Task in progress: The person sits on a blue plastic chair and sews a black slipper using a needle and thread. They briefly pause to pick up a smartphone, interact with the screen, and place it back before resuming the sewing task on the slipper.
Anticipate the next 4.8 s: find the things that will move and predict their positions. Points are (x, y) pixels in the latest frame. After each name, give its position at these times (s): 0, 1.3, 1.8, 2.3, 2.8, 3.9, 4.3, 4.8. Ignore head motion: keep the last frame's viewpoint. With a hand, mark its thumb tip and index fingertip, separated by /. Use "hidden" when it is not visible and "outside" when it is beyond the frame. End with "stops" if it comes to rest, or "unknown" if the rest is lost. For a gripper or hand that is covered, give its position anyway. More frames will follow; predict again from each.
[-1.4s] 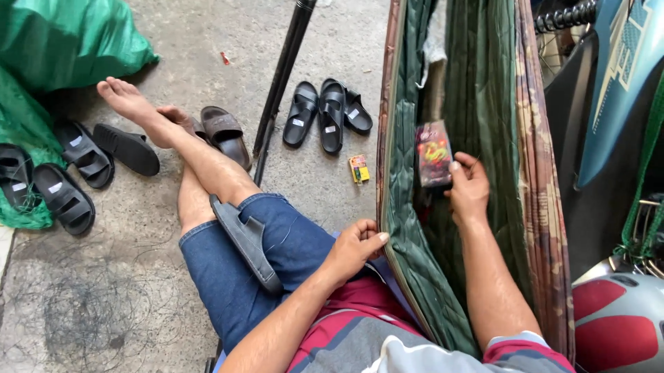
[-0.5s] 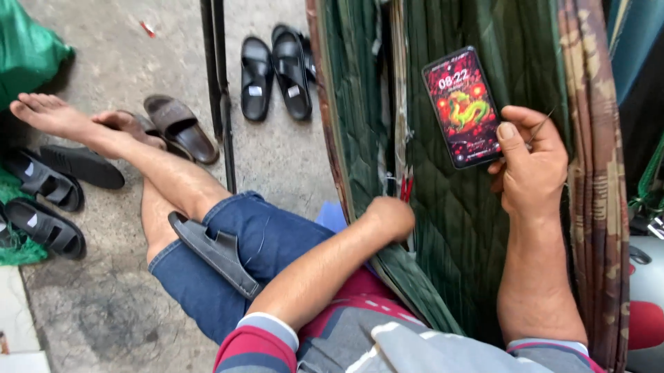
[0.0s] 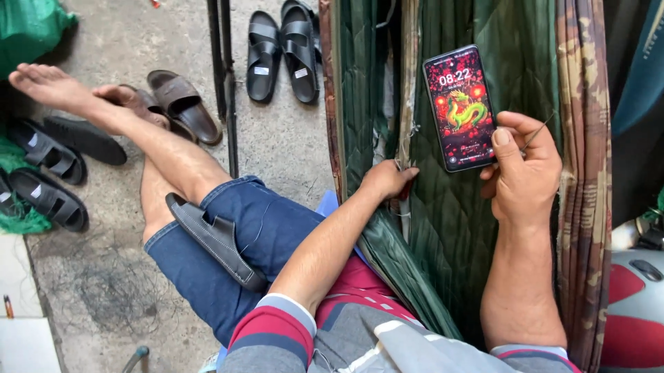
black smartphone: (461, 108) (534, 98) (418, 91) (422, 95) (401, 112) (391, 146) stops
sewing needle awl: (537, 132) hidden hidden hidden hidden hidden hidden (224, 315)
green camouflage hammock: (462, 181) (425, 275) (432, 191) (433, 176) (434, 183) (295, 265) stops
left hand: (418, 169)/(405, 174) (311, 292)/(325, 270) (329, 239)/(330, 209) (353, 243)/(354, 209) (354, 256)/(359, 223) (147, 291)/(153, 271) (203, 314)/(175, 294) (232, 311)/(183, 299)
right hand: (502, 130)/(504, 120) (584, 145)/(603, 129) (445, 113)/(449, 103) (440, 128)/(440, 112) (390, 147)/(402, 122) (441, 152)/(457, 144) (318, 217)/(309, 207) (234, 327)/(228, 315)

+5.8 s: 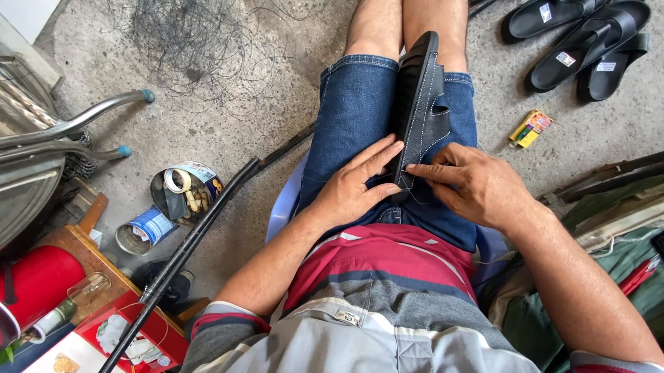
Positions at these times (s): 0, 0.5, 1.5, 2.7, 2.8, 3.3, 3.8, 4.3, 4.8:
sewing needle awl: (417, 173) (417, 173) (417, 175) (406, 172) (408, 174) (408, 174) (439, 175) (429, 181) (428, 171)
thin sewing thread: (417, 197) (417, 197) hidden (382, 181) (387, 176) (389, 177) (435, 198) (409, 193) (414, 197)
left hand: (400, 190)/(403, 144) (399, 188)/(405, 143) (404, 190)/(405, 138) (368, 181)/(376, 176) (383, 178)/(388, 167) (370, 181)/(405, 142) (403, 195)/(409, 157) (397, 188)/(399, 181) (397, 198)/(400, 194)
right hand: (428, 184)/(410, 170) (434, 182)/(411, 169) (431, 188)/(411, 173) (417, 181)/(400, 156) (417, 183)/(404, 157) (425, 191)/(407, 144) (464, 199)/(450, 146) (418, 199)/(416, 155) (435, 180)/(446, 165)

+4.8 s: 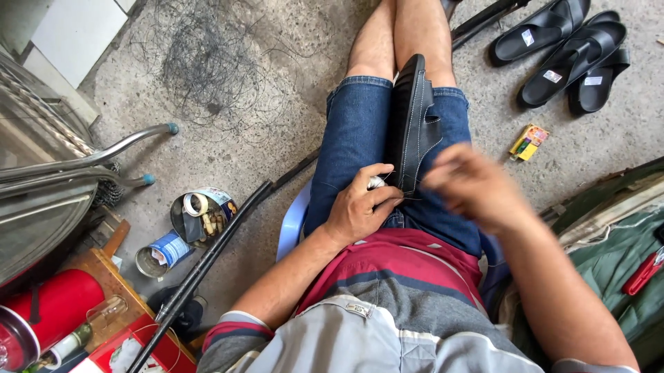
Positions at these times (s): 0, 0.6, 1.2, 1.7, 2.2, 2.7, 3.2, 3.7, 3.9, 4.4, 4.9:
sewing needle awl: (425, 173) (425, 165) (440, 166) (429, 163) (419, 170) (420, 171) (420, 173) (418, 174) (420, 173) (417, 173) (414, 172)
thin sewing thread: (413, 197) (404, 185) (398, 177) (358, 180) (390, 174) stops
left hand: (398, 199)/(400, 194) (379, 187)/(385, 183) (391, 187)/(394, 158) (307, 159)/(319, 149) (399, 187)/(404, 145) (402, 188)/(406, 144) (407, 190)/(410, 141) stops
right hand: (431, 180)/(440, 166) (427, 177)/(431, 167) (422, 173)/(422, 165) (450, 179)/(426, 159) (435, 180)/(414, 167) (437, 178)/(416, 167) (436, 183)/(416, 173) (429, 181)/(420, 173) (437, 182)/(421, 172) (432, 181)/(418, 173) (420, 177)/(417, 168)

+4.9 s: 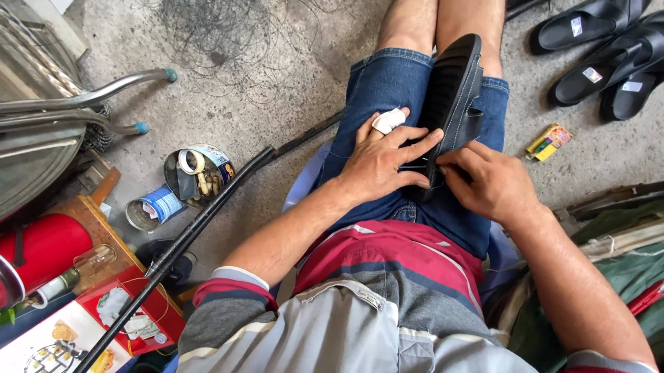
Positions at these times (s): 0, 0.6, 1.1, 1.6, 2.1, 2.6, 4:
sewing needle awl: (438, 165) (446, 163) (441, 168) (442, 168) (486, 169) (474, 179) (456, 156)
thin sewing thread: (412, 167) (402, 171) (420, 173) (447, 180) (477, 188) (443, 178) (416, 167)
left hand: (429, 186)/(441, 133) (375, 188)/(386, 162) (411, 181)/(417, 171) (405, 177)/(442, 150) (455, 179)/(458, 141) (443, 165)/(452, 146) (389, 195)/(400, 204)
right hand: (443, 171)/(442, 161) (454, 177)/(445, 156) (450, 182)/(440, 151) (456, 188)/(446, 145) (508, 192)/(504, 140) (447, 188)/(454, 141) (444, 159)/(448, 152)

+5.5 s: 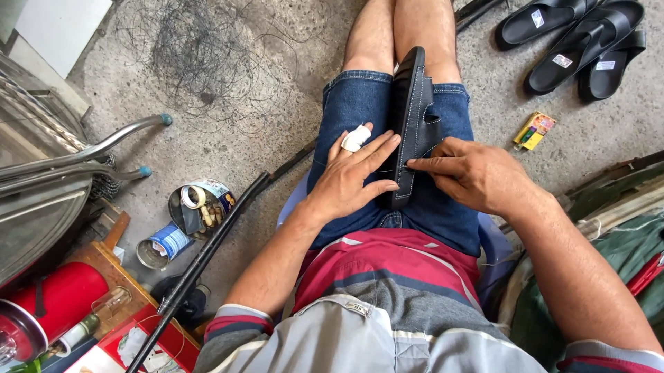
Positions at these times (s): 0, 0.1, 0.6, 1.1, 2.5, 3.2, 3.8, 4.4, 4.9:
sewing needle awl: (414, 168) (414, 168) (410, 166) (412, 164) hidden (450, 165) (443, 160) (437, 155) (444, 153)
thin sewing thread: (384, 172) (384, 172) (383, 171) (390, 169) hidden (423, 167) (423, 169) (389, 168) (387, 172)
left hand: (396, 188)/(399, 138) (396, 187)/(398, 137) (400, 186)/(401, 137) (406, 184)/(405, 135) (382, 177)/(417, 156) (409, 170)/(412, 162) (404, 189)/(408, 183) (377, 179)/(381, 173) (391, 190)/(394, 154)
right hand: (433, 178)/(412, 166) (434, 179)/(413, 168) (427, 179)/(412, 167) (418, 169)/(415, 162) (464, 186)/(440, 137) (432, 173)/(428, 125) (441, 169)/(451, 158) (426, 169)/(426, 158) (423, 159)/(424, 153)

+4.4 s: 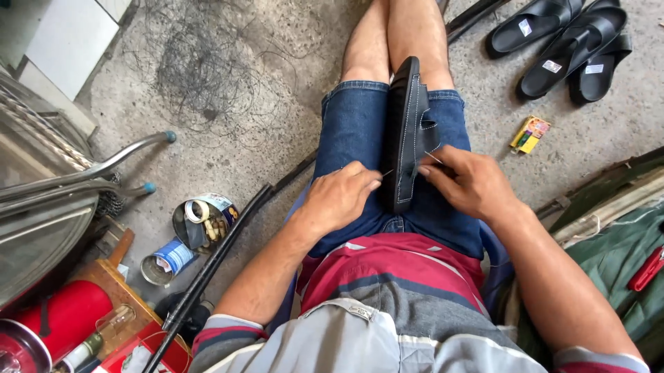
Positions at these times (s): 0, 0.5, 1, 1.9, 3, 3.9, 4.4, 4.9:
sewing needle awl: (434, 159) (441, 156) (425, 163) (412, 165) (411, 163) (413, 165) (414, 166) (420, 168)
thin sewing thread: (388, 173) (386, 177) (356, 174) (341, 178) (381, 175) (396, 164) (393, 165) (413, 167)
left hand: (376, 183)/(381, 178) (390, 194)/(392, 158) (303, 151)/(313, 174) (402, 194)/(396, 171) (359, 187)/(363, 184) (393, 184)/(400, 149) (390, 176)/(391, 153) (378, 175)/(413, 150)
right hand: (423, 172)/(423, 162) (420, 162)/(421, 157) (449, 177)/(426, 161) (434, 177)/(411, 167) (421, 170)/(408, 155) (422, 173)/(407, 146) (417, 174)/(406, 148) (436, 178)/(412, 130)

